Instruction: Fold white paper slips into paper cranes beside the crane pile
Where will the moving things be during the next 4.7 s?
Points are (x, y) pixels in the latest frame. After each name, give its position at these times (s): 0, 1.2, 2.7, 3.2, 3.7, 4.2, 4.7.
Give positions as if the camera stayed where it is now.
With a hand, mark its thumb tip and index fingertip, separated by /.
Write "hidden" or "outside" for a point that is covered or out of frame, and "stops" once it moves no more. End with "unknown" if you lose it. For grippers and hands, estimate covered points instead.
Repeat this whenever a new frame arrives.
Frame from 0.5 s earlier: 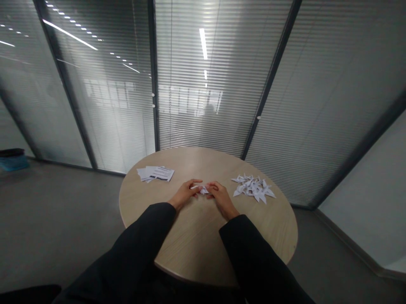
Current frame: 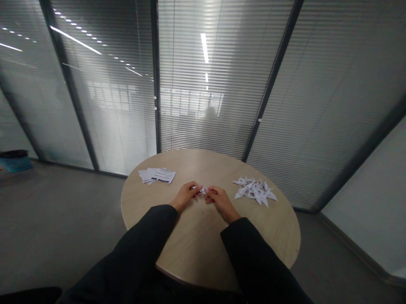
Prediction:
white paper crane: (204, 192) (206, 186) (205, 182) stops
left hand: (204, 187)/(200, 191) (203, 182)/(202, 188) (197, 179)/(197, 185) (195, 179)/(195, 184) (196, 179)/(195, 185) (199, 181)/(196, 188) (198, 181)/(196, 186)
right hand: (205, 190)/(206, 193) (210, 186)/(211, 192) (214, 184)/(213, 189) (213, 184)/(211, 188) (214, 184)/(215, 189) (206, 187)/(211, 182) (203, 189)/(207, 188)

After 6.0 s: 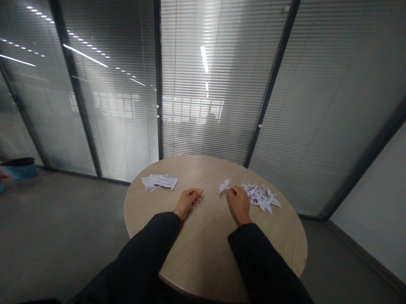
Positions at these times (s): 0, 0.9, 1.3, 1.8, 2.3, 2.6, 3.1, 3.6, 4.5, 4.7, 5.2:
white paper crane: (225, 187) (238, 191) stops
left hand: (204, 191)/(203, 192) (202, 191)/(200, 190) (203, 191)/(201, 190) (204, 194)/(203, 193) (192, 190)/(192, 190) (179, 190)/(175, 183) (176, 192)/(174, 188) (176, 191)/(175, 189) (201, 207)/(201, 197) stops
right hand: (229, 189)/(228, 190) (243, 193)/(244, 194) (242, 193)/(243, 195) (250, 188)/(246, 186) (227, 195)/(221, 196) (225, 200)/(219, 201) (225, 200)/(219, 201) (223, 200)/(217, 200) (213, 206)/(215, 197) stops

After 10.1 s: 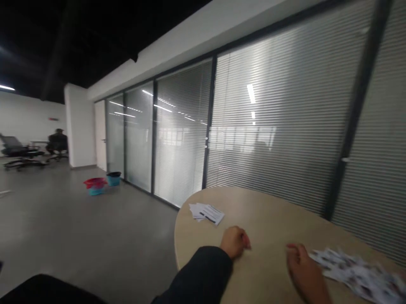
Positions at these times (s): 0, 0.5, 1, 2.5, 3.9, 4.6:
left hand: (247, 244)/(249, 245) (264, 242)/(264, 245) (252, 242)/(259, 247) (262, 247)/(257, 231) unknown
right hand: (293, 248)/(288, 247) (305, 255)/(299, 242) (306, 253)/(300, 242) (285, 253)/(281, 239) (278, 262)/(277, 249) unknown

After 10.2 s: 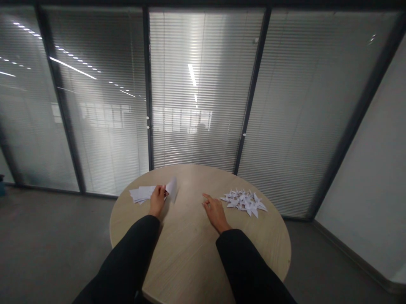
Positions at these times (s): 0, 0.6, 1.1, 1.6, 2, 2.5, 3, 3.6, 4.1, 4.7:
white printed paper slip: (173, 193) (195, 195) (198, 195) (197, 197) (195, 196) (193, 195) (193, 195) (194, 201) stops
right hand: (205, 203)/(202, 194) (202, 199)/(206, 187) (206, 197)/(210, 186) (205, 197)/(205, 195) (205, 196)/(203, 198) (204, 200)/(204, 202) (200, 202)/(205, 196) (199, 200)/(199, 199) (200, 200)/(200, 201) (200, 199)/(200, 203)

